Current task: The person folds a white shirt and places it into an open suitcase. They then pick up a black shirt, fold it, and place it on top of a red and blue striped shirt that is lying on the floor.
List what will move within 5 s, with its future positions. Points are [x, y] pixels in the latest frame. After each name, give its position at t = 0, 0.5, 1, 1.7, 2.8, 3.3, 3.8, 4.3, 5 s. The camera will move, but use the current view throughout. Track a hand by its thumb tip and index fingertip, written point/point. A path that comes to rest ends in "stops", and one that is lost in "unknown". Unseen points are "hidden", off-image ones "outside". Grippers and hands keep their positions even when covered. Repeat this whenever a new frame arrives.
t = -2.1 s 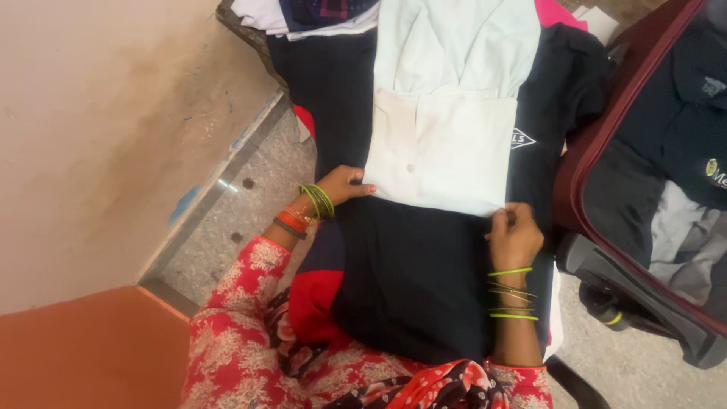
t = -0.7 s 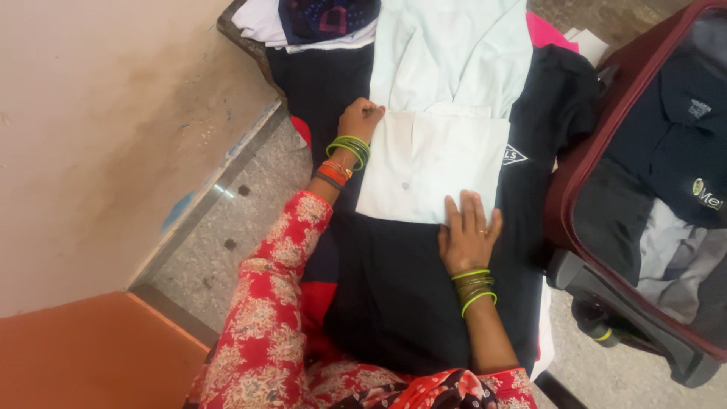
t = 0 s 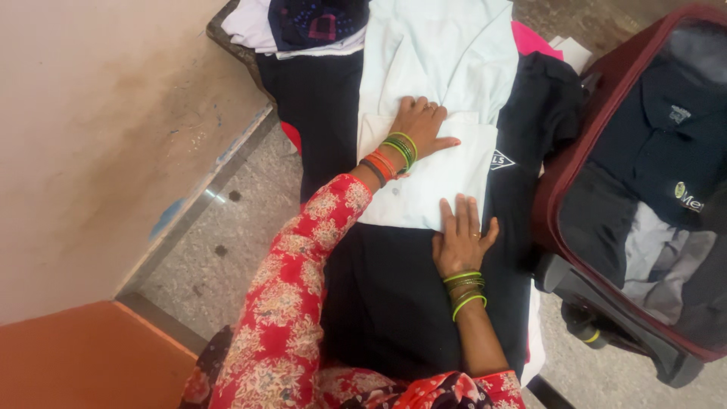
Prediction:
white collared shirt: [434, 111] [435, 106] [432, 101] [431, 107] [429, 104] [430, 108] [417, 168] [438, 125] [419, 110]
left hand: [456, 142]/[439, 117] [459, 133]/[444, 115] [460, 118]/[447, 94] [439, 123]/[456, 98] [429, 189]/[428, 142] [403, 199]/[426, 178] [381, 257]/[401, 248] [417, 67]/[428, 42] [437, 148]/[438, 113]
right hand: [441, 235]/[444, 201] [430, 227]/[443, 202] [429, 223]/[448, 198] [437, 225]/[450, 198] [439, 225]/[449, 197] [449, 218]/[442, 191] [463, 283]/[446, 262] [542, 100]/[542, 82] [431, 234]/[431, 225]

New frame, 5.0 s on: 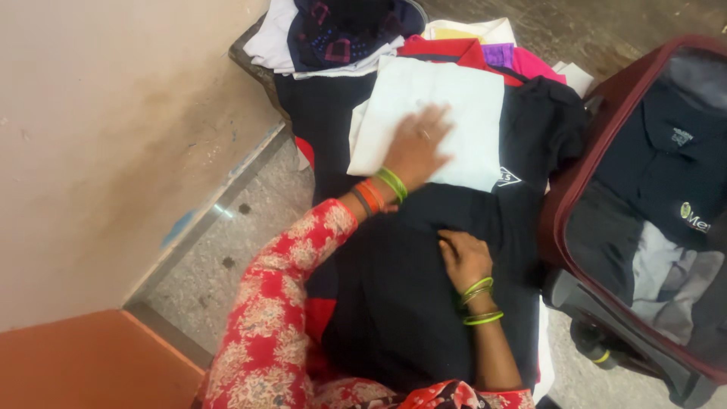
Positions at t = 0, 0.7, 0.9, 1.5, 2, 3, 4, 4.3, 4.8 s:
left hand: [449, 159]/[450, 125] [398, 96]/[379, 96] [392, 93]/[384, 84] [366, 105]/[376, 113] [362, 109]/[357, 106] [370, 109]/[371, 117] [368, 109]/[370, 114] [361, 100]/[365, 116] [362, 58]/[365, 67]
right hand: [442, 242]/[442, 233] [441, 181]/[460, 154] [441, 179]/[461, 153] [441, 178]/[459, 152] [440, 178]/[459, 153] [442, 176]/[460, 153] [494, 148]/[500, 152] stops

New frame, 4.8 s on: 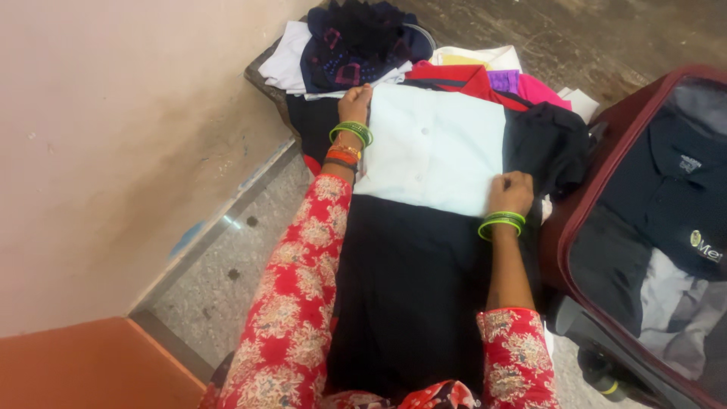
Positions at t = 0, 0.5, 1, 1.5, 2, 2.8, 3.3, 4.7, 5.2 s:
white collared shirt: [433, 150] [434, 148] [434, 147] [432, 146] [432, 145] [433, 143] [434, 144] [507, 79] [481, 164]
left hand: [370, 82]/[373, 90] [369, 164]/[359, 179] [371, 176]/[355, 184] [443, 374]/[451, 359] outside outside outside [368, 348]/[427, 313] [447, 121]/[442, 113]
right hand: [500, 177]/[503, 180] [479, 183]/[499, 185] [483, 190]/[497, 184] [487, 189]/[499, 179] [483, 186]/[495, 179] [483, 185]/[494, 178] [435, 205]/[457, 165] [545, 99]/[546, 72] [500, 193]/[487, 178]

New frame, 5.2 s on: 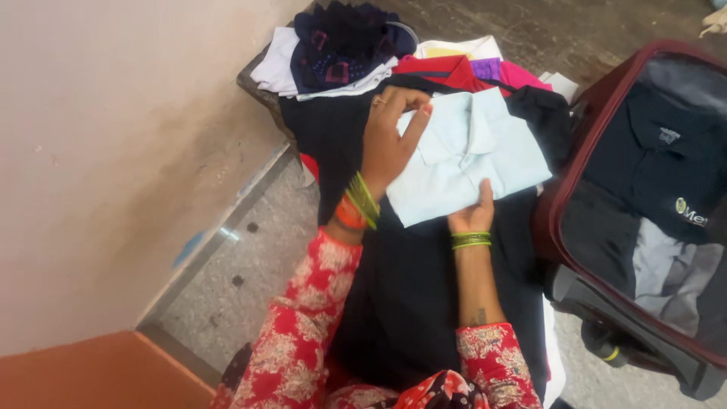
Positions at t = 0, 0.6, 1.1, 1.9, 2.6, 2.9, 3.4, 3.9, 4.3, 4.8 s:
white collared shirt: [466, 157] [466, 163] [436, 178] [433, 180] [430, 176] stops
left hand: [426, 112]/[421, 106] [398, 162]/[397, 166] [386, 142]/[383, 146] [376, 160]/[387, 161] [367, 125]/[365, 131] [376, 134]/[370, 142] [362, 129]/[360, 136] [367, 133]/[362, 141] [366, 133]/[361, 143] [368, 129]/[364, 137]
right hand: [486, 182]/[473, 169] [476, 199]/[460, 195] [408, 232]/[396, 242] [506, 183]/[510, 180] [505, 189]/[507, 186] [506, 188]/[513, 184] [503, 171]/[509, 174] [484, 179]/[480, 176] [515, 165]/[519, 166] [510, 164]/[518, 163]

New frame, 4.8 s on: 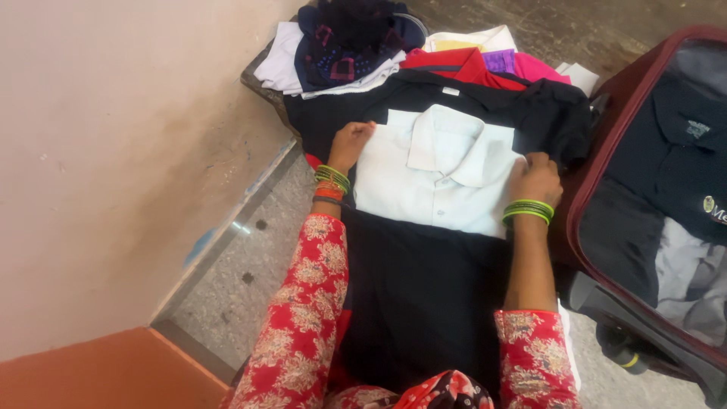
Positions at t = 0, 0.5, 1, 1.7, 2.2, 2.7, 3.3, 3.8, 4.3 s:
white collared shirt: [438, 172] [435, 168] [438, 169] [436, 179] [431, 177] [423, 177] stops
left hand: [371, 126]/[368, 133] [374, 119]/[374, 120] [428, 220]/[445, 180] [369, 205]/[404, 197] [484, 204]/[499, 193] [519, 188]/[515, 182] [519, 163]/[506, 166] [502, 184]/[497, 170] [490, 178]/[483, 166]
right hand: [521, 161]/[530, 159] [508, 150]/[520, 152] [455, 213]/[478, 180] [492, 245]/[494, 251] [457, 257]/[466, 259] [474, 248]/[486, 250] [483, 248]/[483, 257] stops

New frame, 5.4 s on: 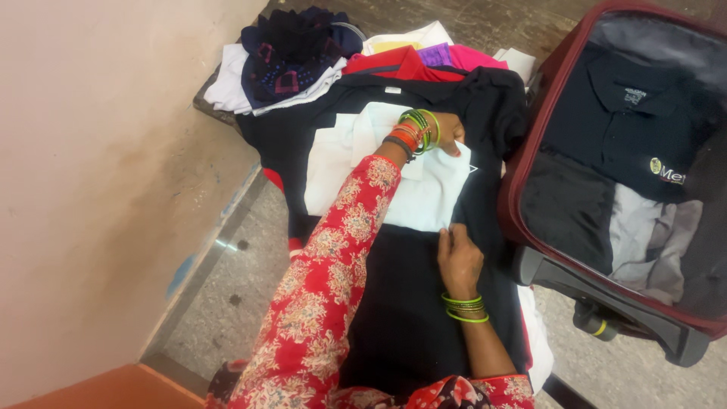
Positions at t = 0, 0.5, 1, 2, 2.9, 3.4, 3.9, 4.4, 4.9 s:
white collared shirt: [386, 168] [388, 170] [384, 166] [402, 174] [397, 166] [398, 176] [397, 168] [400, 159] [400, 159]
left hand: [459, 157]/[456, 150] [473, 150]/[467, 145] [422, 226]/[430, 188] [379, 166]/[380, 127] [353, 218]/[378, 183] [346, 135]/[340, 131] [345, 114]/[339, 113] [397, 177]/[390, 139] [352, 126]/[340, 109]
right hand: [444, 228]/[449, 230] [449, 226]/[456, 232] [424, 218]/[434, 202] [424, 164]/[442, 138] [419, 213]/[413, 184] [466, 144]/[471, 127] [468, 135]/[471, 132] [419, 156]/[439, 135] [414, 163]/[441, 137]

